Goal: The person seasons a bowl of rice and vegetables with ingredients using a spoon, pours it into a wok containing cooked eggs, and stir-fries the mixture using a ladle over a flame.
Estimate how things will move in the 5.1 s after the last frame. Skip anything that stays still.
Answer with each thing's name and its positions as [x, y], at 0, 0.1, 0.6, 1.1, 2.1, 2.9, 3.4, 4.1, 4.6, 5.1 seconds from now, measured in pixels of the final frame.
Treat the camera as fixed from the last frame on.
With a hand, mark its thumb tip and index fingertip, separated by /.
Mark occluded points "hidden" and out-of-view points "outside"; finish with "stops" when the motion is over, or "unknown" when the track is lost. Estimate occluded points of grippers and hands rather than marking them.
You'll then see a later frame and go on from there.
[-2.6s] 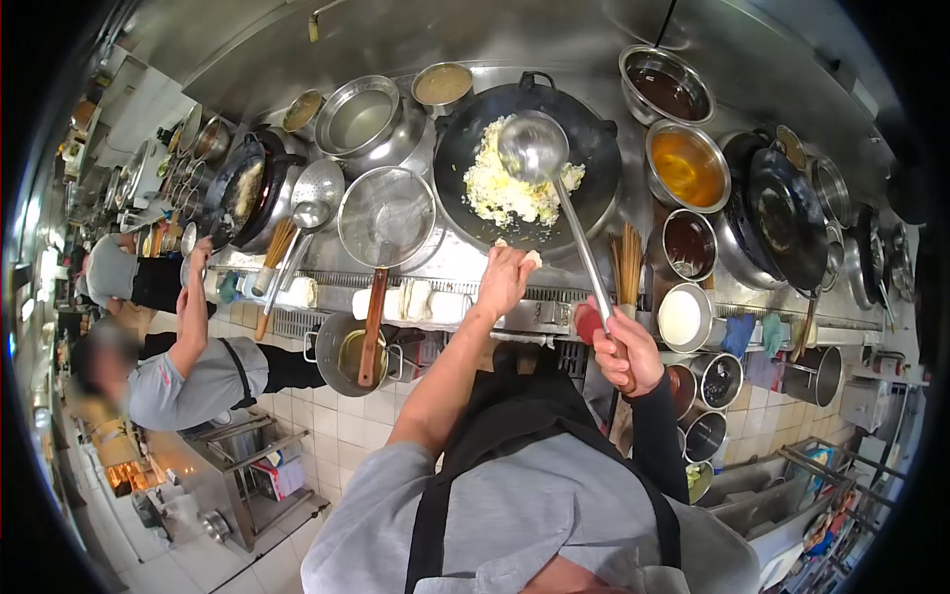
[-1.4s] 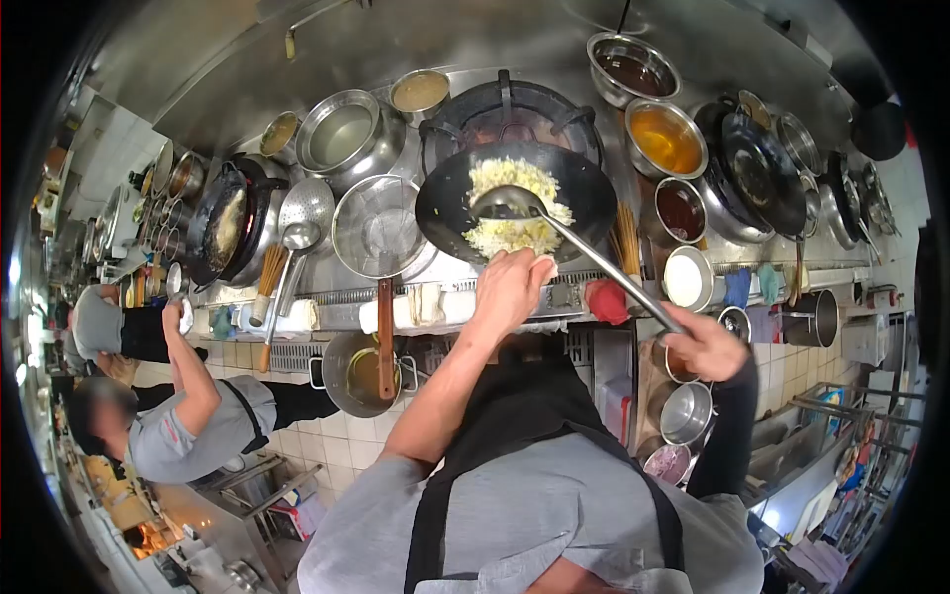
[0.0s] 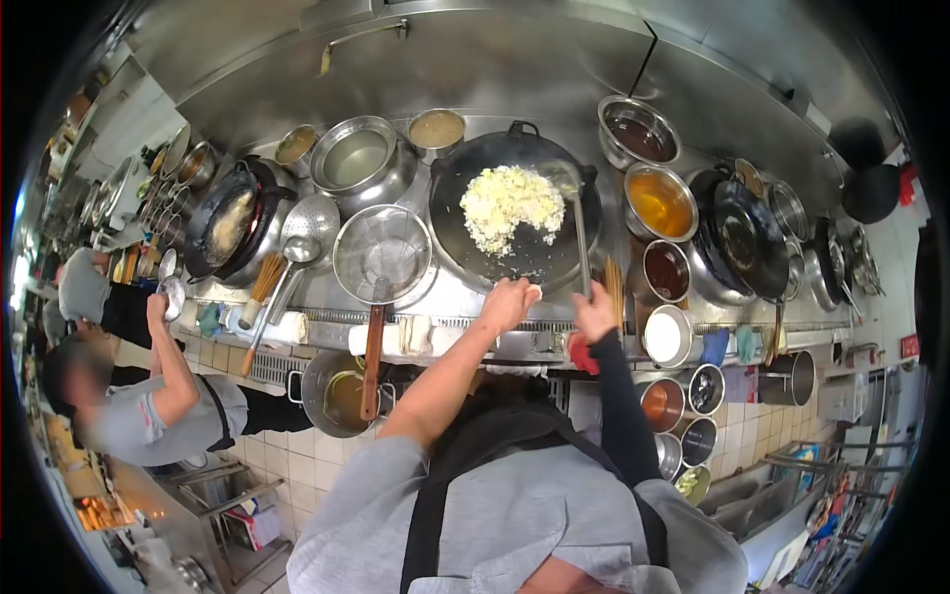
black wok: [515, 208] [516, 207] [519, 204] [521, 206] [528, 205] [526, 211] [515, 256] [513, 217] [515, 206] [514, 205]
long steel ladle: [579, 230] [563, 224] [534, 234] [546, 241] [519, 225] [543, 274] [563, 265] [598, 314] [567, 220] [541, 227]
small white cloth: [533, 293] [535, 292] [535, 290] [536, 290] [530, 291] [536, 296] [535, 367] [531, 305] [533, 292] [533, 291]
left hand: [538, 291]/[524, 291] [538, 292]/[525, 293] [538, 291]/[526, 294] [539, 290]/[528, 295] [525, 297]/[519, 284] [540, 294]/[528, 299] [536, 366]/[523, 361] [535, 308]/[521, 306] [536, 293]/[523, 293] [536, 290]/[525, 293]
right hand: [575, 294]/[582, 283] [546, 284]/[551, 278] [567, 290]/[555, 281] [579, 316]/[571, 307] [540, 276]/[543, 257] [580, 334]/[572, 313] [597, 344]/[600, 321] [662, 398]/[659, 364] [551, 270]/[557, 266] [568, 287]/[560, 279]

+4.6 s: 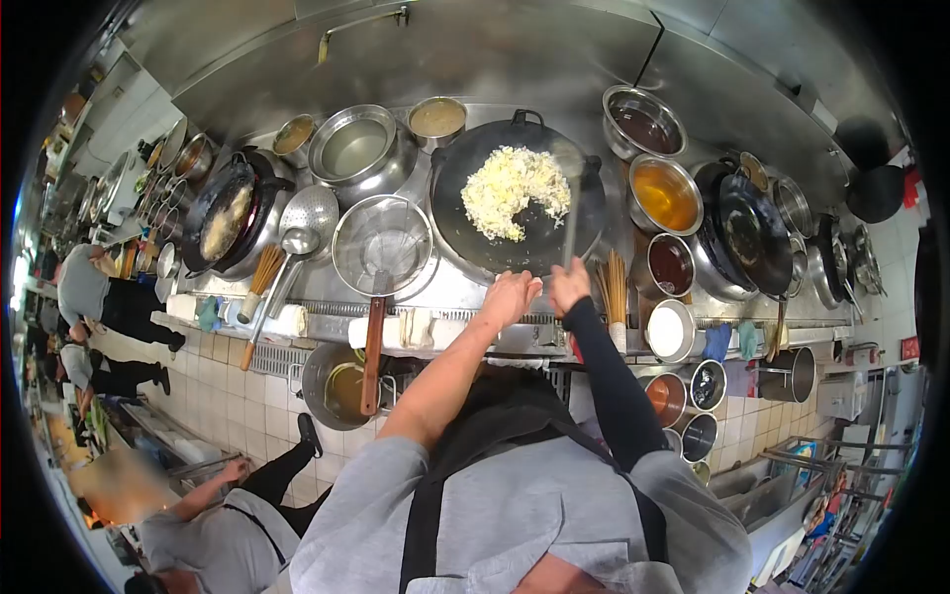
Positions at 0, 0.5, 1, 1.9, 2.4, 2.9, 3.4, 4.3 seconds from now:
black wok: [518, 198] [517, 197] [520, 196] [525, 200] [523, 224] [524, 227] [519, 203] [519, 197]
long steel ladle: [572, 212] [544, 220] [538, 227] [531, 216] [583, 299] [576, 283] [588, 283] [537, 230]
small white cloth: [536, 285] [536, 284] [536, 283] [538, 286] [545, 306] [544, 307] [534, 289] [535, 283]
left hand: [539, 286]/[526, 287] [539, 284]/[528, 287] [539, 286]/[528, 289] [542, 285]/[530, 289] [549, 304]/[533, 310] [546, 308]/[530, 308] [538, 288]/[524, 290] [539, 285]/[528, 287]
right hand: [555, 263]/[560, 259] [572, 282]/[564, 273] [563, 296]/[559, 276] [559, 285]/[560, 257] [644, 364]/[633, 339] [629, 339]/[625, 317] [634, 345]/[634, 320] [564, 283]/[555, 274]

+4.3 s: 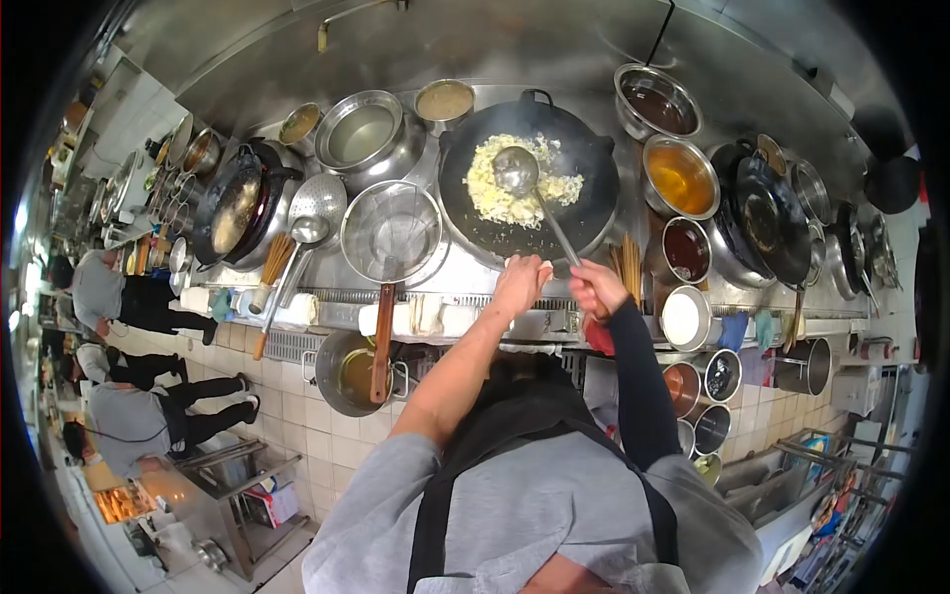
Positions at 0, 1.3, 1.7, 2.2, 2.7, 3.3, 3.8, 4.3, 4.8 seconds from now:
black wok: [527, 180] [534, 181] [535, 214] [532, 241] [526, 205] [527, 183] stops
long steel ladle: [546, 214] [556, 197] [595, 275] [590, 280] [611, 289] [554, 198] [542, 216] [555, 245] [581, 226]
small white cloth: [545, 269] [548, 271] [556, 295] [553, 345] [541, 305] [545, 269] stops
left hand: [549, 271]/[538, 273] [552, 268]/[538, 273] [559, 293]/[542, 297] [552, 351]/[538, 346] [546, 312]/[529, 309] [548, 272]/[534, 272] [546, 270]/[534, 264] [547, 272]/[537, 272] [550, 273]/[539, 273]
right hand: [574, 269]/[566, 260] [570, 258]/[577, 234] [659, 354]/[653, 310] [647, 356]/[640, 319] [666, 373]/[665, 336] [555, 256]/[558, 252] [562, 281]/[555, 270] [583, 314]/[576, 302] [594, 294]/[594, 289]

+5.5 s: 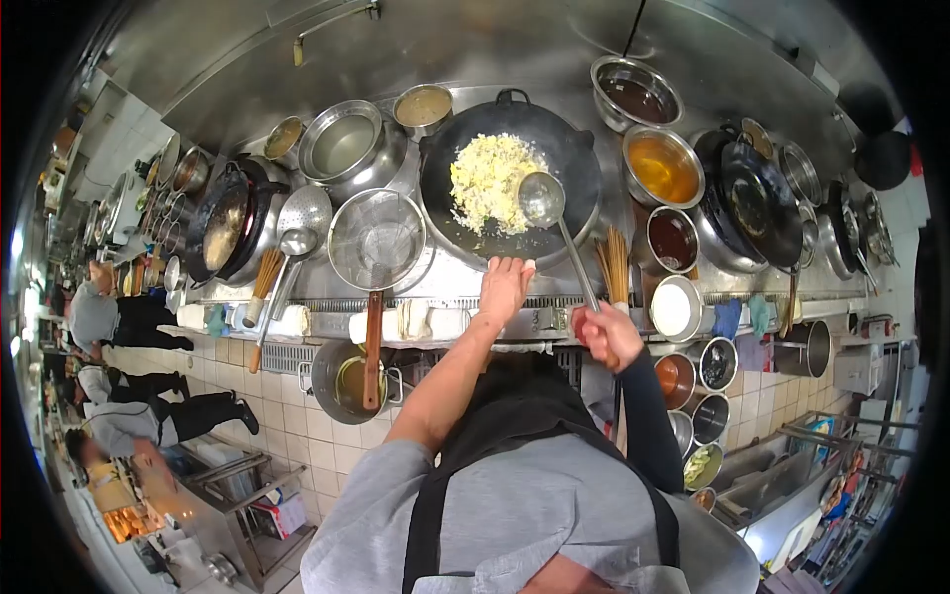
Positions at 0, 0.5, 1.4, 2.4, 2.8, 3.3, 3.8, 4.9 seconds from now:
black wok: [511, 180] [510, 181] [506, 226] [498, 183] [495, 188] [505, 228] [504, 217] [506, 179]
long steel ladle: [568, 245] [515, 217] [568, 280] [542, 250] [523, 262] [550, 241] [558, 236] [526, 198]
small white cloth: [530, 266] [529, 269] [531, 292] [520, 272] [522, 276] [522, 350] [521, 337] [525, 265]
left hand: [532, 270]/[522, 270] [530, 268]/[520, 272] [534, 300]/[518, 304] [524, 267]/[514, 274] [524, 276]/[516, 285] [523, 349]/[513, 343] [523, 327]/[511, 324] [525, 268]/[518, 265]
right hand: [586, 310]/[585, 307] [553, 287]/[554, 252] [639, 345]/[629, 312] [573, 301]/[571, 271] [561, 331]/[563, 299] [594, 333]/[597, 300] [604, 324]/[610, 292] [565, 269]/[556, 261]

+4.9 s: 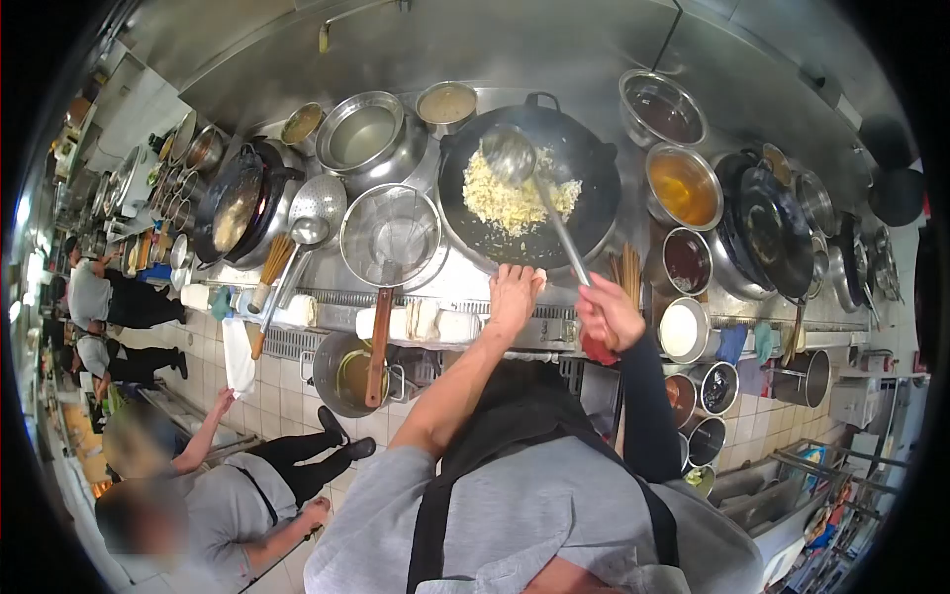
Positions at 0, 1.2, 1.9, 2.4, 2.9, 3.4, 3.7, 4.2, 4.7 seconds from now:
black wok: [528, 187] [529, 188] [534, 188] [534, 188] [535, 188] [536, 190] [536, 190] [548, 192] [550, 192]
long steel ladle: [549, 211] [533, 226] [574, 191] [547, 203] [563, 222] [576, 250] [571, 240] [527, 233] [611, 235]
right hand: [582, 286]/[573, 276] [560, 294]/[554, 281] [584, 251]/[587, 245] [560, 267]/[560, 248] [576, 293]/[576, 275] [594, 316]/[591, 310] [594, 303]/[592, 287] [560, 293]/[561, 268] [646, 304]/[646, 272]

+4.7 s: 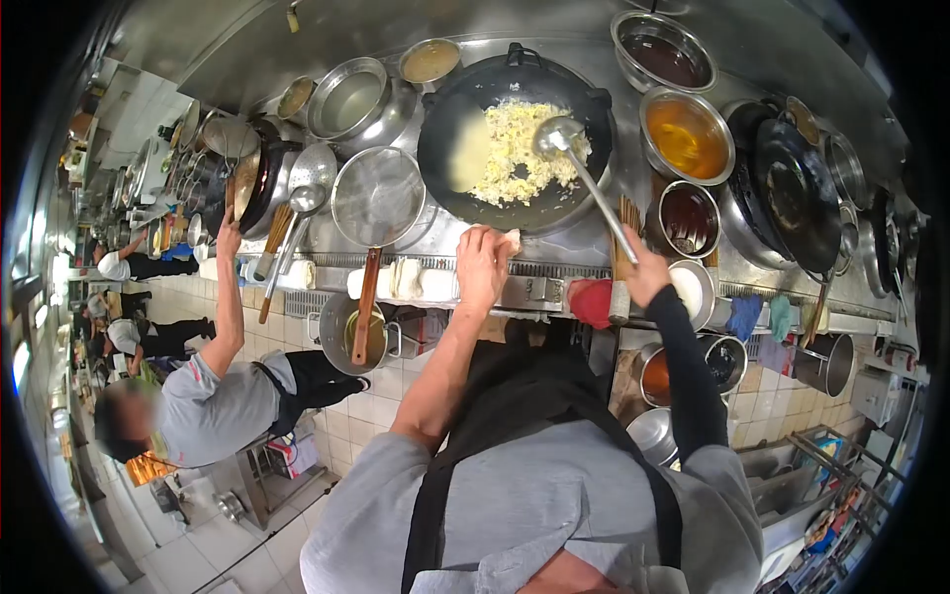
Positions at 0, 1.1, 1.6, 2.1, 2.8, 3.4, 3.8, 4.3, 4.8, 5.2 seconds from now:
black wok: [514, 144] [496, 142] [482, 169] [483, 226] [485, 152] [492, 144] stops
long steel ladle: [591, 187] [538, 232] [510, 251] [536, 225] [570, 241] [503, 135] [499, 157] [506, 174] [494, 193] [520, 182]
small white cloth: [512, 238] [515, 242] [507, 262] [505, 342] [511, 246] [517, 238] stops
left hand: [507, 247]/[500, 237] [514, 239]/[507, 242] [506, 256]/[496, 264] [507, 339]/[498, 333] [512, 249]/[500, 252] [519, 237]/[509, 240] stops
right hand: [633, 265]/[632, 230] [564, 289]/[571, 256] [561, 345]/[560, 305] [584, 330]/[589, 290] [626, 325]/[626, 289] [524, 225]/[528, 207] [515, 228]/[515, 222] [527, 240]/[524, 231] [528, 252]/[525, 245] [535, 261]/[534, 250]

